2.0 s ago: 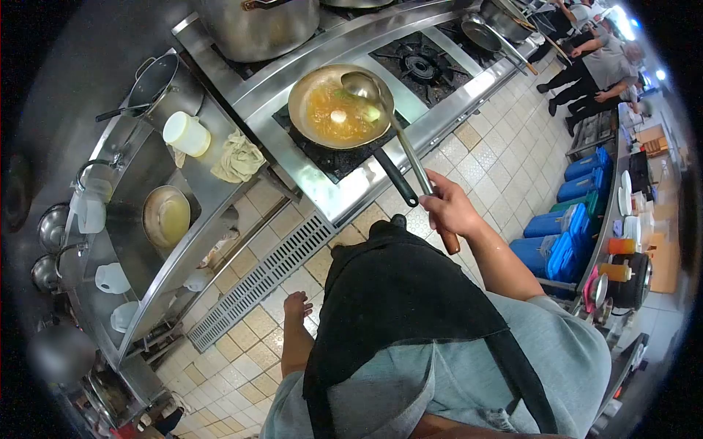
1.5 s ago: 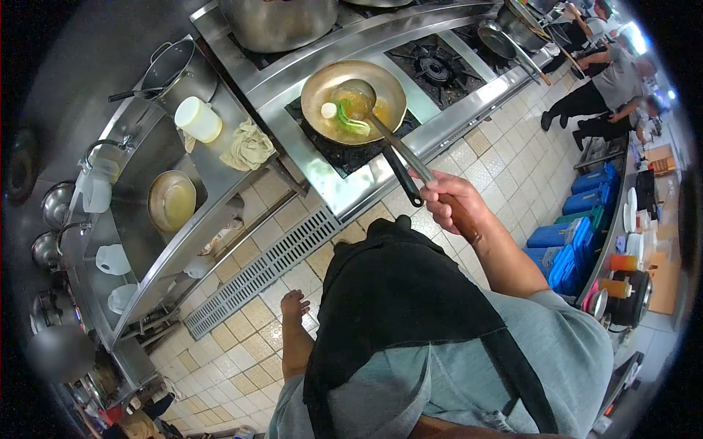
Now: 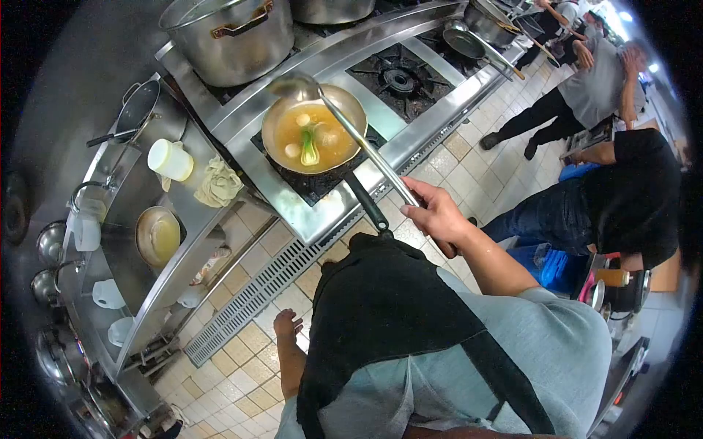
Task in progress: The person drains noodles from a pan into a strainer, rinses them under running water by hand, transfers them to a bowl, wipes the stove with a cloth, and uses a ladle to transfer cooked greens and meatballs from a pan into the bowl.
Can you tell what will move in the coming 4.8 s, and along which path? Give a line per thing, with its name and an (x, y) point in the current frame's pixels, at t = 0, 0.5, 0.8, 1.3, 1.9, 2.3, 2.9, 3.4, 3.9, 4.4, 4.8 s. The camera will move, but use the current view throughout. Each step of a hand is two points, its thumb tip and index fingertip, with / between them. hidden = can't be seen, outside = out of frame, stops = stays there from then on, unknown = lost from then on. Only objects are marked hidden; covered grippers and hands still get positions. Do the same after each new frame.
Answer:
long steel ladle with wooden handle: (364, 144) (374, 122) (296, 121) (139, 129) (138, 120) stops
pale yellow cleaning cloth: (219, 183) (219, 183) (219, 183) (219, 183) (219, 183) (213, 183) (144, 298) (101, 362) (101, 351) (97, 317) (100, 321)
left hand: (290, 310)/(289, 307) (324, 313)/(322, 313) (322, 331)/(321, 331) (283, 377)/(284, 376) (306, 371)/(303, 367) (254, 387)/(256, 384) (159, 355)/(163, 350) (96, 366)/(96, 357) (102, 348)/(100, 358) (95, 317)/(93, 315) (94, 321)/(96, 316)
right hand: (407, 209)/(398, 182) (435, 168)/(412, 160) (359, 162)/(333, 152) (158, 165)/(157, 139) (180, 182)/(180, 159) (215, 197)/(210, 184) (146, 295)/(141, 292) (98, 316)/(100, 313) (132, 296)/(137, 289) (142, 314)/(146, 308) (167, 307)/(171, 298)

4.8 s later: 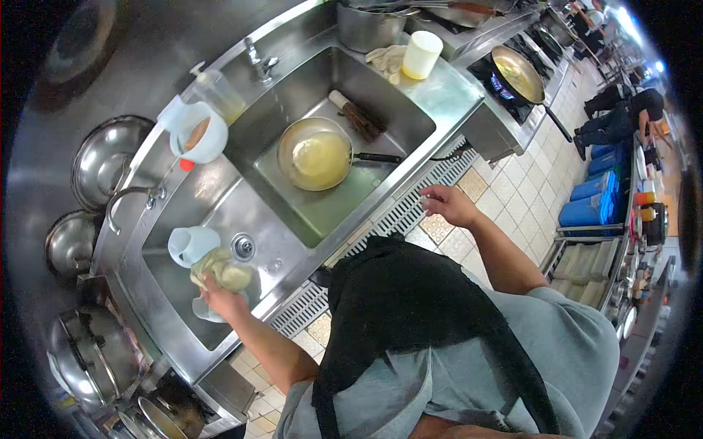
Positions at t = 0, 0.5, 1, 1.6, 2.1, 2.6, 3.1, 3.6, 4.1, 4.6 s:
pale yellow cleaning cloth: (221, 271) (294, 178) (294, 143) (300, 150) (287, 97) (272, 101) (269, 113) (289, 109) (280, 105) (280, 93)
left hand: (206, 274)/(203, 267) (279, 168)/(276, 167) (274, 136)/(274, 147) (291, 150)/(294, 154) (273, 79)/(275, 84) (244, 94)/(246, 92) (238, 101)/(239, 98) (271, 94)/(269, 97) (270, 102)/(269, 100) (273, 76)/(264, 77)
right hand: (425, 203)/(420, 195) (450, 143)/(446, 137) (362, 78)/(358, 80) (267, 60)/(269, 68) (281, 94)/(284, 103) (265, 92)/(274, 101) (274, 105)/(284, 104) (258, 88)/(271, 88) (277, 84)/(279, 94) (275, 99)/(270, 85)

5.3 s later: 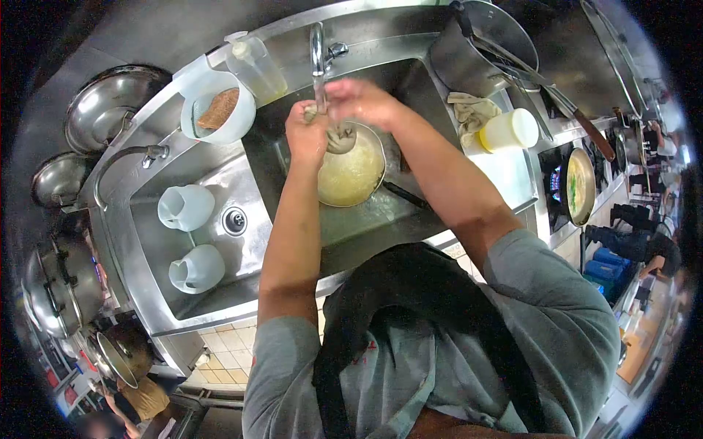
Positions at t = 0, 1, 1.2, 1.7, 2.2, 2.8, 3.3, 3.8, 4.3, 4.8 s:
pale yellow cleaning cloth: (334, 132) (345, 179) (353, 170) (379, 214) (505, 250) (534, 325) (485, 362) (567, 300) (639, 209) (602, 156)
left hand: (329, 108)/(322, 104) (335, 164)/(328, 143) (356, 157)/(352, 134) (380, 189)/(381, 185) (402, 217)/(397, 202) (404, 265)/(400, 262) (469, 267)/(459, 268) (506, 276)/(500, 277) (540, 278)/(537, 277) (551, 266)/(547, 264)
right hand: (332, 111)/(327, 94) (357, 151)/(335, 167) (353, 188)/(340, 171) (377, 237)/(377, 224) (498, 267)/(506, 255) (531, 332)/(530, 329) (482, 367)/(480, 366) (567, 303)/(566, 302) (639, 214)/(635, 208) (601, 162)/(600, 152)

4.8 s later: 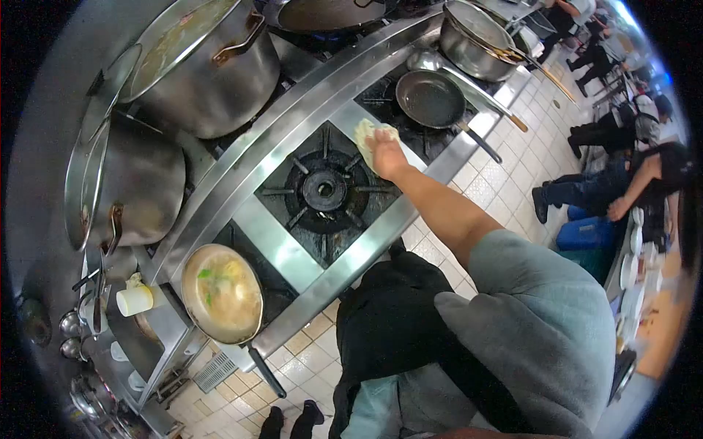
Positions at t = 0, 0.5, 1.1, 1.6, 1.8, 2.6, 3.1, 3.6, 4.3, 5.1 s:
pale yellow cleaning cloth: (373, 143) (357, 85) (316, 74) (300, 102) (309, 107) (263, 172) (265, 239) (301, 295) (456, 154) (262, 378)
left hand: (328, 360)/(330, 356) (367, 353)/(368, 352) (362, 363)/(362, 361) (357, 389)/(357, 385) (380, 393)/(381, 388) (371, 384)/(370, 381) (343, 387)/(344, 384) (351, 382)/(350, 378) (377, 383)/(374, 380) (349, 436)/(348, 432)
right hand: (377, 155)/(368, 139) (359, 85)/(361, 84) (321, 82)/(318, 75) (309, 99)/(302, 93) (304, 117)/(304, 109) (270, 169)/(272, 157) (281, 246)/(264, 238) (318, 291)/(303, 285) (458, 158)/(458, 143) (275, 379)/(265, 382)

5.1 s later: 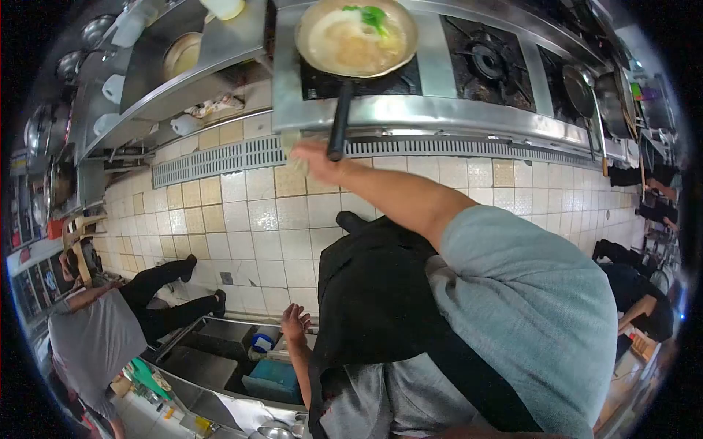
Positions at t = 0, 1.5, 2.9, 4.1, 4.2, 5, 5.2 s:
pale yellow cleaning cloth: (293, 148) (231, 58) (223, 40) stops
left hand: (296, 305)/(294, 301) (245, 294)/(243, 290) (144, 184)/(148, 184) (176, 82)/(189, 77) (171, 45)/(187, 40) outside (202, 26)/(209, 14)
right hand: (309, 159)/(295, 153) (232, 58)/(231, 52) (218, 165)/(228, 164) (323, 266)/(321, 269) (316, 251)/(314, 253) (278, 230)/(276, 231) (260, 166)/(270, 166)

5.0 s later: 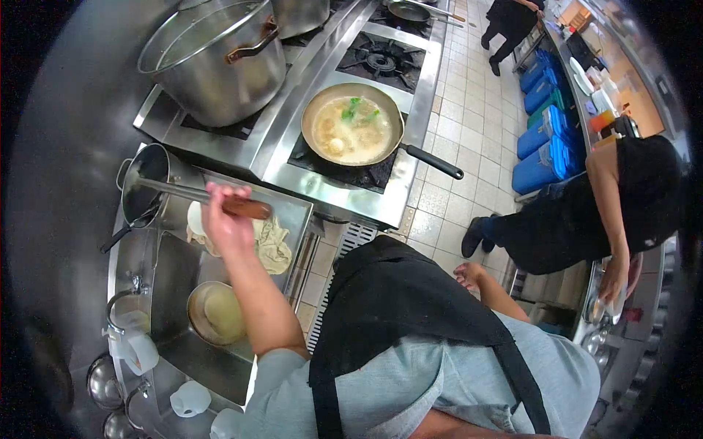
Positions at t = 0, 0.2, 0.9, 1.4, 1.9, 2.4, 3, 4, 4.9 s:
long steel ladle with wooden handle: (187, 192) (228, 194) (426, 126) (423, 146) (422, 141) (442, 109) (387, 102) (380, 102) hidden
left hand: (216, 190)/(217, 187) (300, 218)/(284, 206) (357, 277)/(349, 274) (342, 322)/(343, 324) (327, 316)/(328, 317) (338, 315)/(337, 313) (363, 329)/(359, 330) (379, 260)/(379, 258) (474, 171)/(468, 173)
right hand: (455, 272)/(455, 274) (432, 244)/(428, 240) (450, 163)/(440, 139) (441, 178)/(430, 164) (451, 188)/(439, 165) (460, 142)/(452, 127) (422, 113)/(414, 101) (492, 291)/(491, 292) (618, 219)/(619, 218)

